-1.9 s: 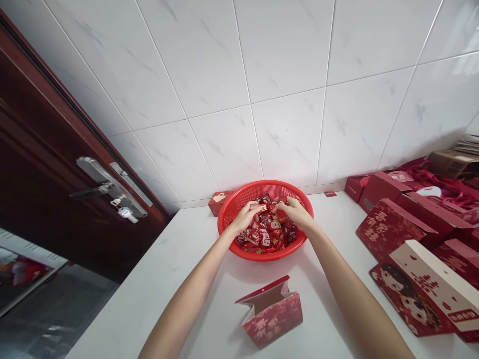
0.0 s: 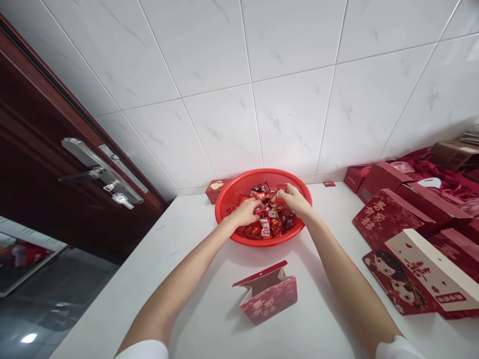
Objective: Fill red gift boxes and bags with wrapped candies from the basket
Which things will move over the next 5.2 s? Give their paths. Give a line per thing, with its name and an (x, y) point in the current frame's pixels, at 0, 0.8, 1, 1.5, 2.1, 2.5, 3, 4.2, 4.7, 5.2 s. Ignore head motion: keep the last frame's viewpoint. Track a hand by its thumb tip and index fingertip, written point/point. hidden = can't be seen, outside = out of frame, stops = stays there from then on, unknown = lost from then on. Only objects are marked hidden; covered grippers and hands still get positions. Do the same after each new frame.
handful of wrapped candies: (280, 196) (280, 193) (279, 192) (279, 192) (277, 195) (272, 196) (270, 196) (285, 191) stops
left hand: (257, 216)/(263, 210) (259, 224)/(263, 215) (259, 225)/(263, 217) (260, 226)/(266, 207) (260, 208)/(260, 189) (264, 205)/(264, 188) (260, 195)/(258, 187) (272, 235)/(282, 220) (265, 206)/(270, 203) (270, 211)/(278, 205)
right hand: (276, 196)/(279, 190) (275, 192)/(278, 193) (275, 192)/(279, 193) (275, 192)/(281, 190) (274, 192)/(279, 192) (271, 196)/(271, 195) (272, 199)/(273, 199) (284, 182)/(287, 185) stops

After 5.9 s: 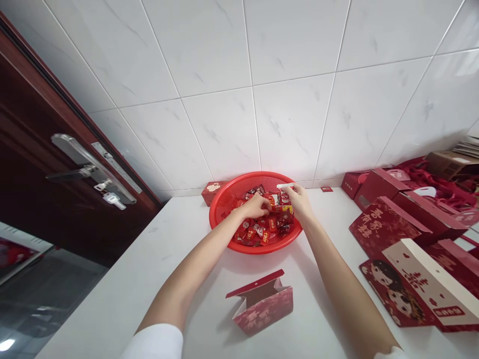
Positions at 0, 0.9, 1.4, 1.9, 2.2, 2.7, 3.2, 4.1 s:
left hand: (265, 212)/(271, 213) (275, 220)/(275, 215) (271, 213)/(271, 209) (273, 200)/(275, 192) (275, 192)/(271, 187) (274, 187)/(272, 192) (281, 197)/(275, 202) (264, 225)/(272, 221)

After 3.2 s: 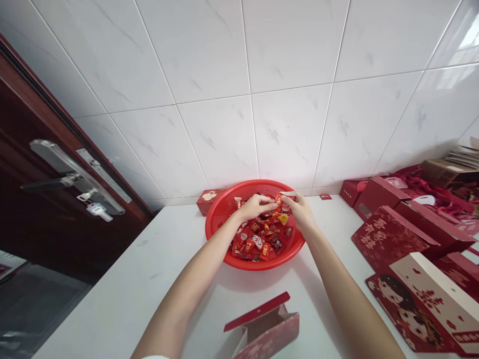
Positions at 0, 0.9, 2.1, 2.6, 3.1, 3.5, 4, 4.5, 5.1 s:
red floral gift bag: (266, 331) (266, 331) (266, 331) (266, 331) (266, 331) (266, 331) (265, 346) (274, 342) (275, 344)
handful of wrapped candies: (284, 206) (285, 206) (282, 206) (280, 205) (271, 229) (283, 233) (309, 293) (303, 297) (291, 304)
left hand: (282, 208)/(276, 213) (264, 237)/(272, 233) (276, 237)/(272, 234) (281, 212)/(267, 214) unknown
right hand: (280, 196)/(281, 195) (281, 194)/(284, 195) (281, 196)/(283, 195) (278, 196)/(278, 196) (266, 230)/(270, 227) (269, 237)/(274, 233) (303, 289)/(298, 306) unknown

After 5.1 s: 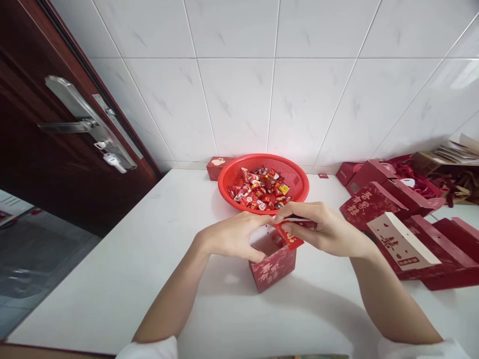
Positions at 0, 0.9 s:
red floral gift bag: (272, 262) (277, 246)
handful of wrapped candies: (291, 231) (267, 231)
left hand: (262, 256)/(286, 232) (265, 244)/(282, 226)
right hand: (288, 223)/(281, 228) (279, 217)/(276, 218)

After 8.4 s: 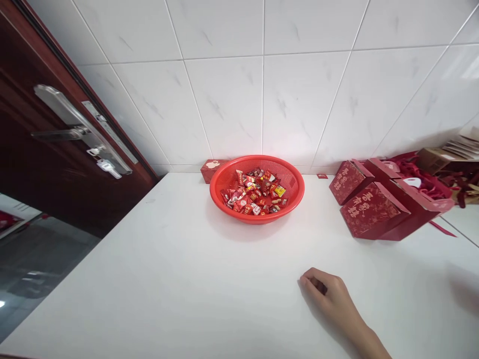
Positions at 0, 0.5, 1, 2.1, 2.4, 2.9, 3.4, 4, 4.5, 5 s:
red gift box with white interior: hidden hidden (137, 268) (258, 260) (259, 266) (260, 267) (263, 271) (262, 279) (261, 265) (256, 253)
red gift box with open flaps: hidden hidden (154, 202) (195, 187) stops
right hand: (303, 277)/(306, 292) (303, 284)/(304, 296) (303, 288)/(304, 299) (256, 247)/(250, 243) (266, 250)/(271, 259) (291, 259)/(271, 251) (270, 271)/(270, 265) (279, 302)/(281, 300) (276, 276)/(271, 240) (284, 205)/(281, 203)

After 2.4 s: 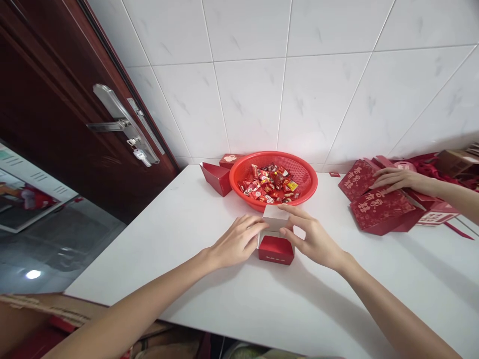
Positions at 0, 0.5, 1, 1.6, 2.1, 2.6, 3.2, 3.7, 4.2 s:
red gift box with white interior: (275, 242) (276, 245) (279, 248) (278, 253) (276, 245) (272, 234) stops
left hand: (256, 235)/(270, 229) (271, 235)/(273, 235) (269, 233)/(277, 219) (275, 245)/(269, 220) (270, 238)/(264, 215) (257, 195)/(256, 197) (260, 200)/(267, 180) (273, 176)/(278, 173) (281, 175)/(282, 167)
right hand: (282, 229)/(286, 239) (304, 241)/(285, 233) (285, 249)/(284, 247) (293, 271)/(294, 273) (289, 256)/(285, 226) (301, 192)/(297, 191) (281, 166)/(281, 170) (286, 166)/(285, 166) (280, 174)/(282, 168)

